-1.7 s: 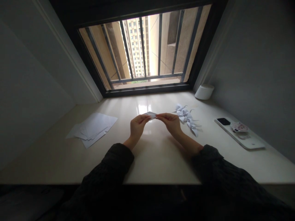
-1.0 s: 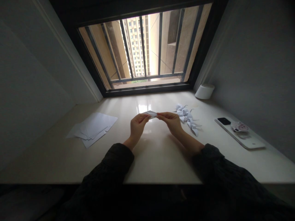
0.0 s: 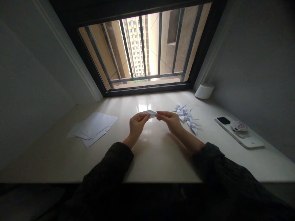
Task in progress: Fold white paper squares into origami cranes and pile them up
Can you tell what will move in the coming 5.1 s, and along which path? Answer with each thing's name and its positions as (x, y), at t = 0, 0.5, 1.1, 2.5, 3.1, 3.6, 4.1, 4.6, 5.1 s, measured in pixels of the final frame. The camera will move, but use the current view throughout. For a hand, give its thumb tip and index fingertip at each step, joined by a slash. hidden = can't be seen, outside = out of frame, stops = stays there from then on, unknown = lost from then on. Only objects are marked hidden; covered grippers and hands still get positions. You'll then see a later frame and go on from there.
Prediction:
left hand: (150, 116)/(148, 115) (150, 116)/(149, 115) (150, 117)/(149, 116) (150, 116)/(139, 119) (148, 116)/(138, 120) (152, 118)/(141, 120) (152, 118)/(143, 112) (152, 117)/(148, 114) (149, 116)/(142, 109)
right hand: (157, 116)/(157, 112) (158, 116)/(158, 111) (158, 116)/(158, 112) (156, 118)/(154, 119) (158, 118)/(153, 118) (156, 117)/(154, 120) (154, 119)/(153, 120) (155, 118)/(154, 121) (157, 116)/(155, 113)

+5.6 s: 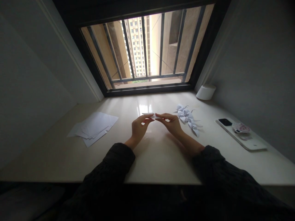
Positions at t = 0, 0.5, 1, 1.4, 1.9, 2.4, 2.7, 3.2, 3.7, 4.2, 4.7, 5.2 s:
left hand: (153, 120)/(153, 113) (153, 121)/(153, 116) (153, 120)/(152, 118) (153, 119)/(152, 117) (151, 118)/(150, 116) (151, 117)/(149, 117) (152, 118)/(151, 117) (152, 118)/(151, 117) (152, 119)/(151, 118) (152, 119)/(151, 118) (152, 119)/(150, 117) (152, 118)/(147, 120)

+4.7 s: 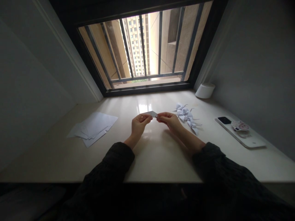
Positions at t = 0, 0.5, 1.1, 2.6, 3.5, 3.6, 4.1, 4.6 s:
left hand: (152, 118)/(150, 116) (152, 117)/(146, 119) (152, 118)/(146, 122) (151, 117)/(143, 120) (147, 114)/(144, 112) (152, 117)/(152, 116) (149, 115)/(151, 119) (151, 119)/(150, 124)
right hand: (157, 117)/(158, 115) (158, 117)/(158, 115) (155, 118)/(159, 114) (156, 117)/(154, 119) (157, 115)/(156, 118) (157, 116)/(155, 119) (151, 123)/(151, 126) (155, 120)/(152, 119)

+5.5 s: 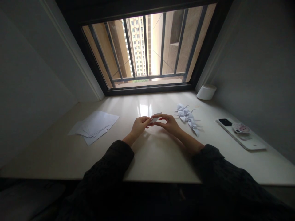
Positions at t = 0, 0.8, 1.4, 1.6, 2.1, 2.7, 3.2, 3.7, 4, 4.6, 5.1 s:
partly folded white origami paper: (155, 118) (155, 118) (155, 117) (156, 116) (156, 116) (156, 116) (156, 114) (157, 114) (157, 114) stops
left hand: (153, 118)/(153, 121) (152, 117)/(152, 113) (153, 119)/(153, 116) (154, 119)/(153, 117) (154, 119)/(153, 117) (152, 117)/(152, 115) (151, 117)/(150, 114) (151, 116)/(151, 115) stops
right hand: (154, 123)/(152, 117) (155, 122)/(154, 115) (155, 122)/(155, 116) (156, 120)/(156, 117) (157, 119)/(156, 117) (156, 119)/(156, 117) (157, 119)/(155, 115) (158, 118)/(157, 115) (159, 117)/(157, 115) (158, 117)/(158, 114) (159, 115)/(160, 113)

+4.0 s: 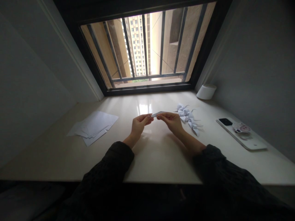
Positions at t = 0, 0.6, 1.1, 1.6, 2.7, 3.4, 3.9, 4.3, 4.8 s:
left hand: (150, 116)/(151, 114) (152, 118)/(151, 114) (153, 118)/(153, 113) (152, 117)/(151, 113) (154, 119)/(151, 112) (155, 119)/(154, 112) (157, 122)/(155, 112) (154, 119)/(155, 119) (153, 118)/(154, 120)
right hand: (159, 117)/(157, 115) (158, 117)/(158, 114) (159, 115)/(159, 113) (159, 115)/(160, 112) (158, 117)/(160, 116) (160, 115)/(164, 115) (161, 114)/(164, 114) (155, 121)/(162, 109) (159, 115)/(160, 108)

